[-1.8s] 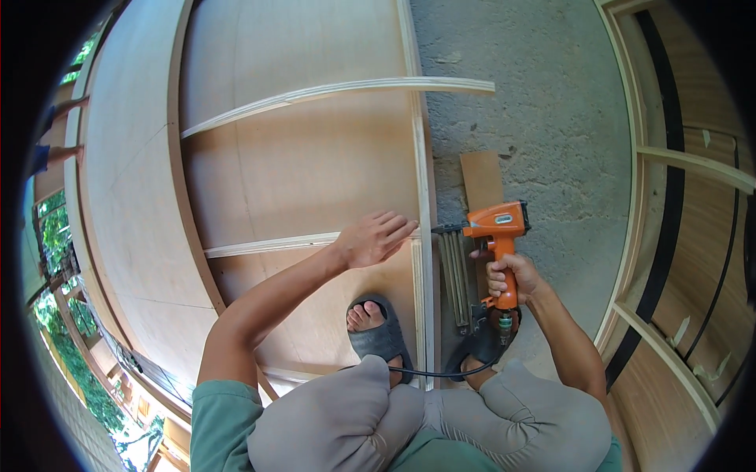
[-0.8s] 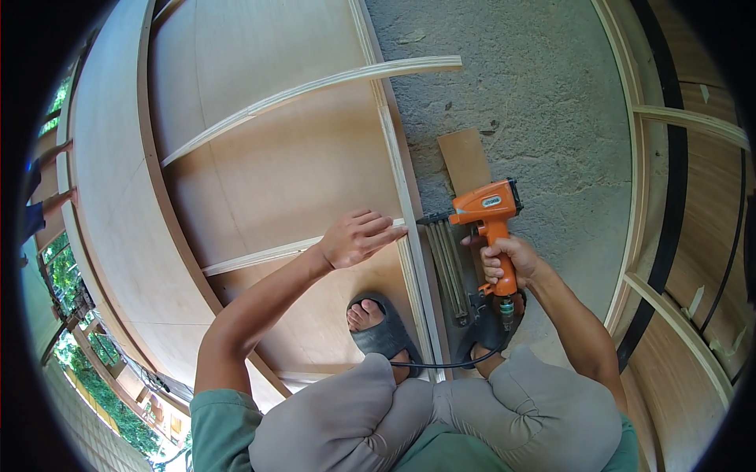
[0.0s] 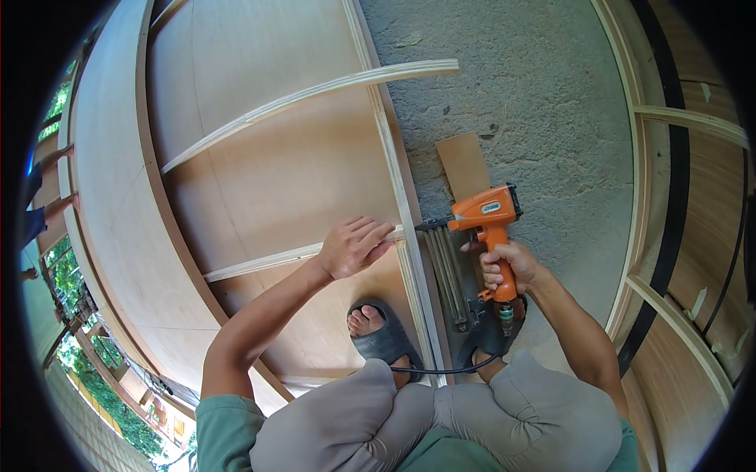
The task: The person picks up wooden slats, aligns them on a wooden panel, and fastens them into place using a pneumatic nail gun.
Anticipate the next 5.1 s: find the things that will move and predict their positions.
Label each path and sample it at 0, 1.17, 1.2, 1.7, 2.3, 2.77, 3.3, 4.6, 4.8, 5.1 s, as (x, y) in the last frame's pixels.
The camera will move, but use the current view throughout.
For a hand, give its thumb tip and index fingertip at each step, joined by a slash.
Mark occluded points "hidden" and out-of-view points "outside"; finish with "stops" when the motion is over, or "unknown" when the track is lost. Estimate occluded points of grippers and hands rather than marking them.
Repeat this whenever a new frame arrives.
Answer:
orange pneumatic nail gun: (482, 231) (482, 233) (482, 232) (483, 235) (482, 239) (518, 242) (553, 287) hidden hidden (544, 44)
long plywood slat: (304, 93) (304, 93) (304, 93) (304, 93) (304, 93) (304, 93) (304, 93) (304, 93) (304, 93) (290, 55)
short plywood slat: (417, 313) (417, 313) (417, 313) (417, 313) (417, 313) (417, 313) (418, 320) (249, 258) (237, 249) (244, 165)
left hand: (387, 244)/(394, 227) (384, 246)/(395, 229) (384, 246)/(395, 229) (385, 243)/(397, 227) (387, 244)/(397, 228) (386, 279)/(410, 268) (423, 269)/(423, 264) (245, 331)/(241, 324) (249, 324)/(242, 319) (269, 253)/(258, 250)
right hand: (490, 258)/(469, 251) (487, 261)/(471, 255) (487, 261)/(471, 255) (488, 263)/(470, 256) (486, 263)/(470, 256) (522, 261)/(500, 247) (553, 305)/(537, 284) unknown

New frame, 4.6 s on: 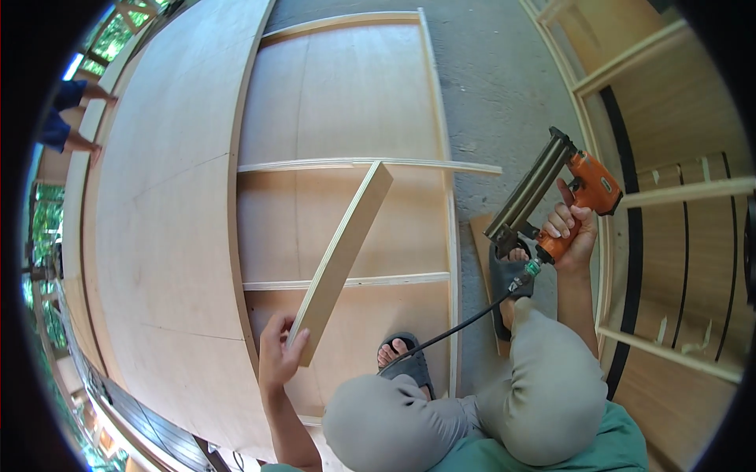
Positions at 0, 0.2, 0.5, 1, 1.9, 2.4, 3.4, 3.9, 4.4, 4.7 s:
orange pneumatic nail gun: hidden hidden (551, 160) (563, 161) (592, 113) (620, 74) (588, 41) (577, 53) (577, 87) (577, 104)
long plywood slat: (366, 163) (366, 163) (372, 129) (385, 107) (385, 107) (385, 107) (385, 107) (385, 107) (385, 107) (388, 135)
short plywood slat: (339, 262) (321, 255) (345, 193) (410, 187) (430, 186) (418, 192) (441, 186) (437, 170) (463, 231) (459, 201)
left hand: (306, 330)/(302, 323) (308, 326)/(301, 320) (345, 269)/(336, 264) (439, 254)/(422, 245) (428, 166)/(391, 162) (416, 146)/(400, 147) (449, 168)/(434, 181) (440, 135)/(421, 144) (457, 186)/(447, 184) (431, 138)/(429, 113)

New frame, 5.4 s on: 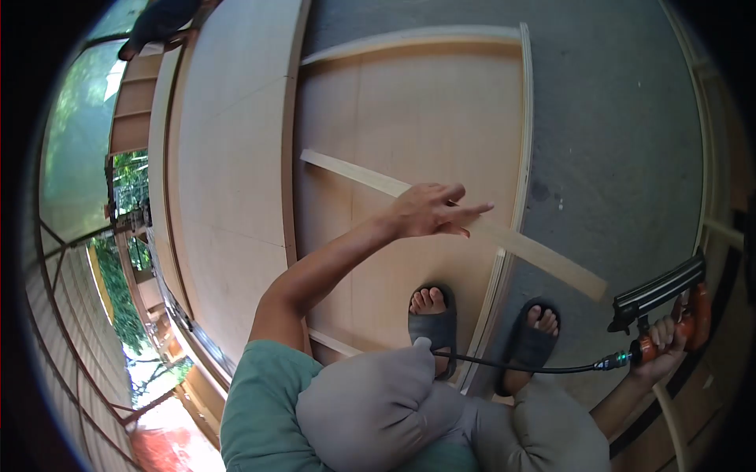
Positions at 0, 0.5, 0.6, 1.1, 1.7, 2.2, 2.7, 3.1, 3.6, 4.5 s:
orange pneumatic nail gun: (671, 309) (653, 327) (664, 327) (664, 326) (637, 296) (579, 288) (571, 286) stops
long plywood slat: (455, 214) (401, 225) (398, 224) (402, 224) stops
left hand: (469, 239)/(493, 205) (393, 227)/(408, 207) (390, 223)/(403, 205) (399, 222)/(409, 208) (490, 250)/(502, 233) (499, 250)/(508, 237) (490, 256)/(512, 244) (488, 253)/(518, 251) (489, 255)/(517, 251) (497, 253)/(506, 247)
right hand: (678, 329)/(679, 298) (663, 347)/(661, 316) (669, 345)/(666, 312) (670, 340)/(667, 307) (642, 310)/(634, 283) (580, 307)/(564, 293) (573, 304)/(558, 294) stops

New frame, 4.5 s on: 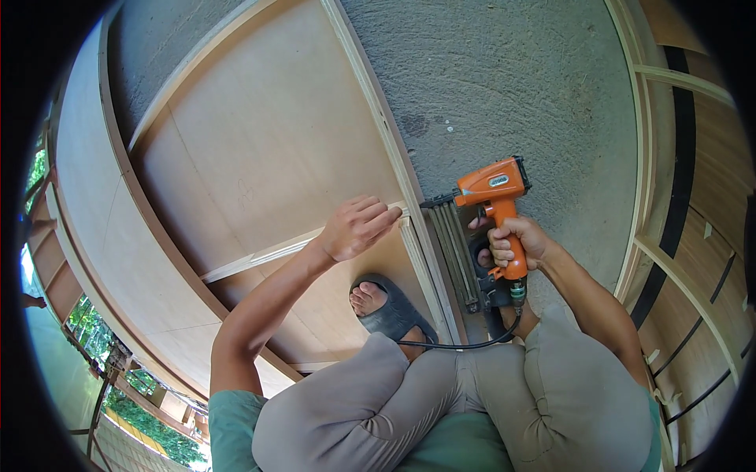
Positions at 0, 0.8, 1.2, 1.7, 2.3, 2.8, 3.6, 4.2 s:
orange pneumatic nail gun: (489, 206) (487, 209) (488, 206) (489, 206) (489, 206) (487, 207) (488, 205) (541, 129)
long plywood slat: (302, 242) (302, 244) (302, 244) (305, 245) (303, 245) (300, 248) (298, 249) (292, 253)
left hand: (392, 223)/(398, 213) (387, 232)/(412, 213) (386, 233)/(410, 214) (384, 235)/(408, 213) (383, 235)/(407, 214) (387, 238)/(410, 216) (386, 235)/(410, 217) (430, 270)/(414, 270)
right hand: (499, 234)/(478, 226) (499, 232)/(479, 228) (499, 230)/(478, 226) (498, 230)/(476, 224) (497, 232)/(477, 227) (499, 233)/(480, 228) (498, 230)/(483, 226) (556, 135)/(534, 120)

